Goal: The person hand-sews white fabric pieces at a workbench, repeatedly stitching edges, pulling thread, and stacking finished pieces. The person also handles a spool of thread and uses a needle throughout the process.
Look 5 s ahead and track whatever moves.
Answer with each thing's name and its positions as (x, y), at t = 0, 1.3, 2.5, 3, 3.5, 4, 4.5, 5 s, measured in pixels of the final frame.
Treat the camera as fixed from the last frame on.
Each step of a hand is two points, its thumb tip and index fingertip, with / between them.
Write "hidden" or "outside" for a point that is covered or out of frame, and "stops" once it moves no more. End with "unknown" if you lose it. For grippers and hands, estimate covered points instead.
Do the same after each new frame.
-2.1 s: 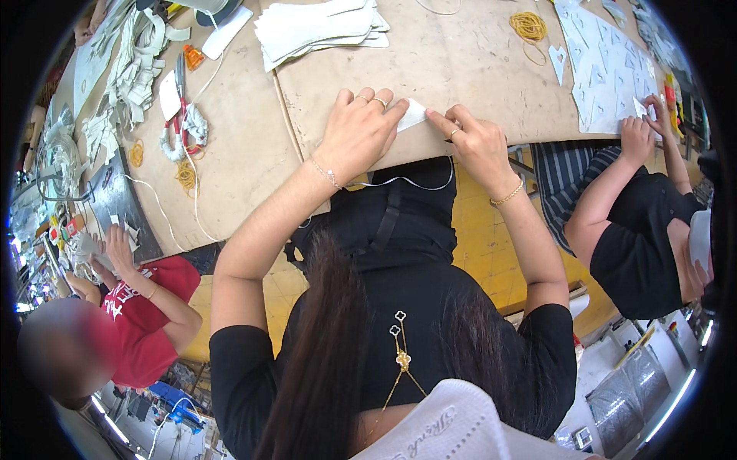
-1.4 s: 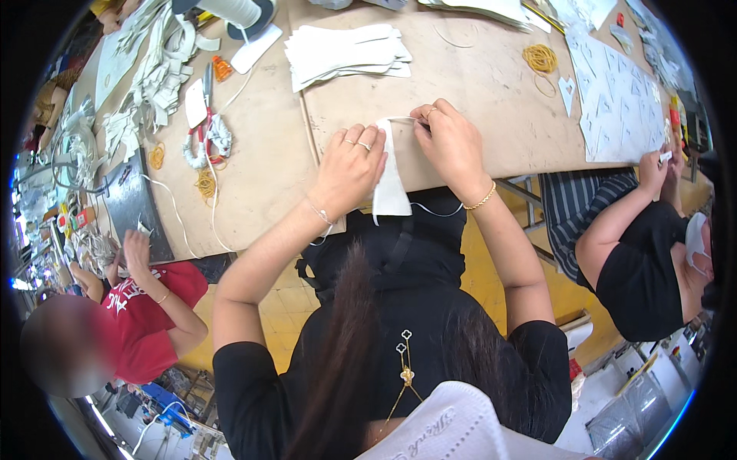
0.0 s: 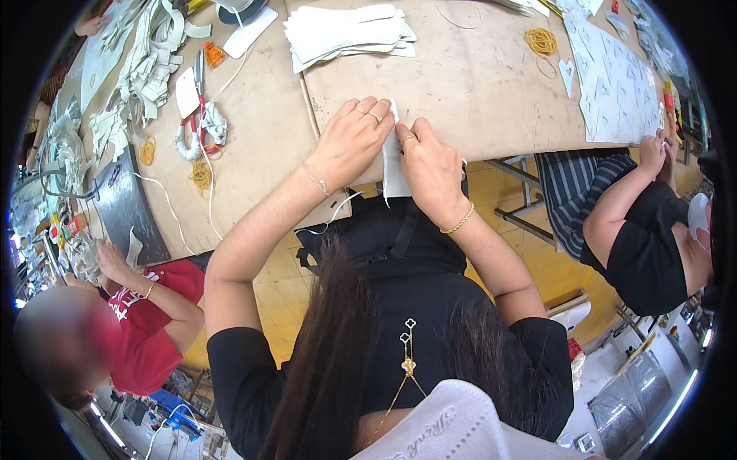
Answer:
white flared fabric piece: (393, 155) (376, 132) (374, 132) (369, 154) (371, 172) (466, 76) (463, 64) (463, 64)
purple-handled thread snips: hidden hidden hidden (460, 164) (439, 165) (520, 143) (468, 105) (457, 106)
thin white tape strand: (343, 205) (394, 193) (412, 190) (425, 188) (422, 189) (426, 188) (425, 173) (433, 167)
left hand: (375, 133)/(390, 111) (360, 139)/(374, 113) (383, 157)/(398, 133) (386, 154)/(379, 148) (386, 173)/(379, 171) (463, 68)/(453, 53) (332, 47)/(331, 34) (338, 44)/(336, 34)
right hand: (408, 148)/(401, 124) (407, 146)/(392, 129) (443, 170)/(431, 154) (455, 168)/(460, 145) (431, 169)/(430, 144) (505, 144)/(511, 121) (453, 108)/(448, 83) (435, 109)/(444, 99)

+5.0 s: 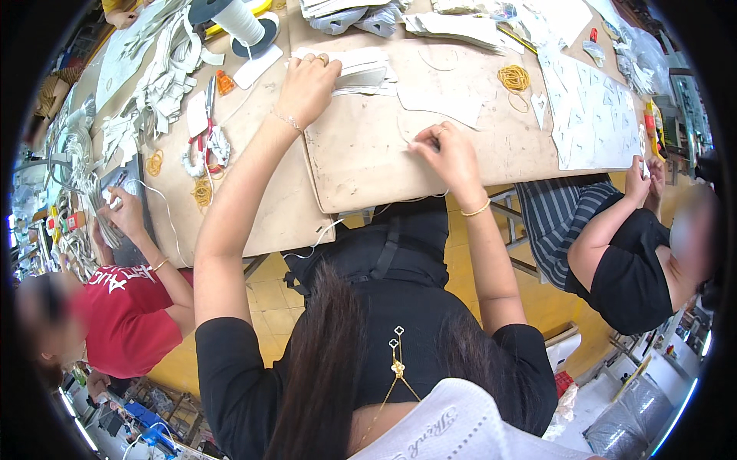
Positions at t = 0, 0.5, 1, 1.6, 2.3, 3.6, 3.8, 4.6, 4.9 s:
white flared fabric piece: (343, 63) (359, 156) (370, 164) (374, 164) (352, 163) (355, 167) (357, 167) (373, 169) (375, 168)
purple-handled thread snips: (435, 143) (458, 148) (438, 149) (416, 150) (372, 145) (394, 155) (395, 153) (442, 158) (440, 157)
left hand: (333, 84)/(331, 75) (357, 164)/(355, 144) (352, 186)/(351, 166) (370, 183)/(374, 173) (341, 180)/(340, 163) (340, 184)/(344, 155) (346, 183)/(355, 157) (370, 191)/(375, 162) (378, 189)/(389, 162)
right hand: (415, 146)/(424, 137) (427, 143)/(433, 141) (377, 147)/(379, 149) (397, 147)/(397, 152) (351, 150)/(360, 156) (376, 160)/(388, 163) (376, 158)/(390, 161) (420, 161)/(432, 166) (420, 159)/(433, 164)

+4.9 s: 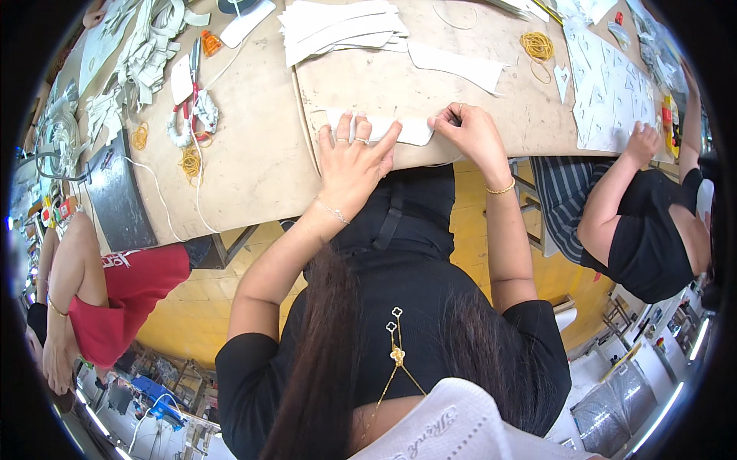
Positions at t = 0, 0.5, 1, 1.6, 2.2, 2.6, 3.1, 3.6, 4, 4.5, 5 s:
white flared fabric piece: (381, 129) (392, 147) (400, 147) (402, 150) (399, 151) (398, 151) (393, 153) (383, 133) stops
purple-handled thread snips: (454, 120) (455, 122) (459, 116) (455, 118) (451, 131) (448, 139) (444, 150) (405, 120) hidden hidden hidden
thin white tape strand: (435, 166) (441, 166) (445, 160) (442, 161) (412, 186) (409, 189) (411, 188) (365, 179) stops
left hand: (384, 152)/(396, 122) (397, 164)/(403, 141) (407, 146)/(423, 133) (410, 150)/(422, 138) (408, 149)/(423, 136) (410, 146)/(427, 130) (402, 135)/(425, 122) (358, 121)/(357, 97) (357, 122)/(360, 99) (358, 121)/(360, 100) (348, 113)/(355, 88)
right hand: (432, 121)/(445, 126) (438, 120)/(450, 119) (441, 113)/(448, 110) (441, 116)/(446, 111) (440, 161)/(438, 141) (441, 160)/(439, 142) (437, 152)/(441, 137) (395, 117)/(393, 105) (391, 128)/(380, 108) (394, 130)/(380, 110) (397, 131)/(376, 110)

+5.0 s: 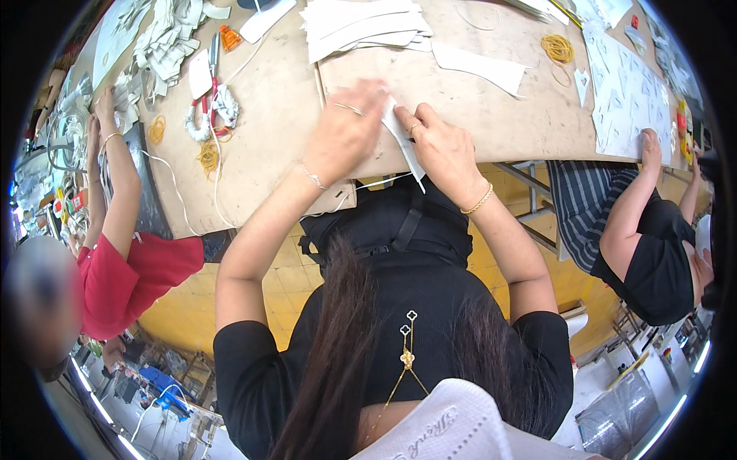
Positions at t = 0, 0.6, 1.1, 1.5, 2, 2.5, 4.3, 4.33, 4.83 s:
white flared fabric piece: (401, 135) (390, 121) (390, 119) (385, 116) (389, 128) (379, 138) (484, 68) stops
purple-handled thread snips: hidden hidden hidden hidden (463, 148) (459, 152) (494, 180) (491, 185) (500, 147)
thin white tape strand: (387, 179) (398, 178) (406, 178) (409, 177) (423, 177) (410, 176) (473, 130) (464, 133) (470, 138)
left hand: (370, 111)/(378, 87) (363, 122)/(375, 95) (376, 132)/(392, 111) (385, 137)/(401, 114) (395, 131)/(391, 114) (388, 142)/(389, 130) (457, 134)/(460, 140) (457, 134)/(460, 140) (463, 154)/(468, 168)
right hand: (419, 131)/(398, 110) (436, 142)/(413, 123) (453, 144)/(430, 129) (451, 143)/(430, 128) (456, 151)/(464, 132) (451, 158)/(457, 139) (498, 122)/(482, 125) (491, 124)/(475, 126) (488, 106)/(475, 99)

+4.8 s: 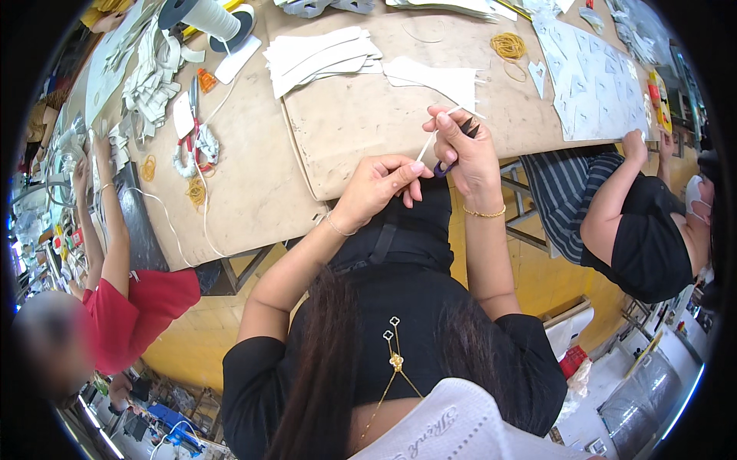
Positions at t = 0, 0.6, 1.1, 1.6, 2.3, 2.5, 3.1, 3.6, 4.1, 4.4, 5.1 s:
white flared fabric piece: hidden hidden hidden (325, 43) (323, 39) (254, 20) (357, 140) (358, 140) (342, 143) (348, 146) (348, 144)
purple-handled thread snips: (456, 151) (554, 135) (503, 145) (491, 148) (555, 174) (568, 180) (598, 196) (466, 161) hidden hidden hidden
thin white tape strand: (426, 147) (445, 153) (444, 166) (435, 169) (449, 131) (450, 132) (472, 175) (443, 173) (388, 168) (389, 168) (404, 169)
left hand: (420, 164)/(429, 176) (314, 52)/(306, 41) (307, 52)/(303, 39) (312, 50)/(302, 49) (311, 43)/(304, 40) (250, 19)/(246, 22) (354, 162)/(351, 152) (358, 179)/(355, 159) (333, 160)/(328, 145) stops
right hand: (437, 114)/(427, 110) (577, 103)/(563, 89) (521, 99)/(497, 100) (495, 101)/(477, 102) (344, 83)/(339, 69) (349, 84)/(343, 64) (617, 152)/(613, 146) (434, 119)/(429, 118) (329, 131)/(339, 137) (334, 129)/(343, 136) (347, 130)/(358, 137)

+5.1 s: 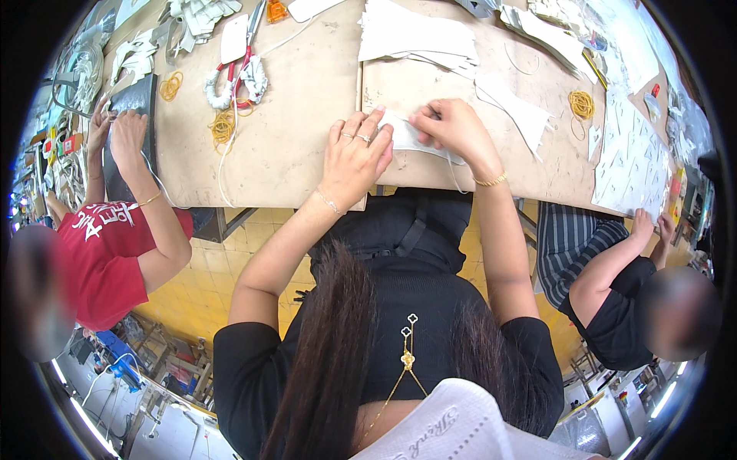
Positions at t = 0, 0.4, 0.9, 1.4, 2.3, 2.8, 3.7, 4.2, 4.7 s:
white flared fabric piece: (408, 133) (411, 135) (411, 135) (420, 138) (424, 146) (433, 157) (431, 159) (431, 160) (432, 152)
purple-handled thread snips: hidden (459, 135) (457, 132) (480, 138) (492, 145) (491, 132) (480, 178) (477, 179) hidden
thin white tape strand: (455, 178) (463, 183) (462, 183) (476, 183) (494, 189) (502, 189) hidden hidden hidden
left hand: (385, 144)/(388, 126) (384, 144)/(393, 112) (398, 155)/(417, 128) (413, 162)/(425, 134) (432, 165)/(447, 142) (449, 154)/(463, 144) (451, 153)/(461, 141) (450, 152)/(462, 141) (454, 136)/(470, 124)
right hand: (413, 120)/(419, 129) (436, 135)/(442, 143) (437, 135)/(444, 139) (457, 139)/(470, 141) (472, 144)/(484, 148) (481, 129)/(490, 126) (470, 171)/(477, 146) (472, 173)/(476, 150) (472, 176)/(474, 151)

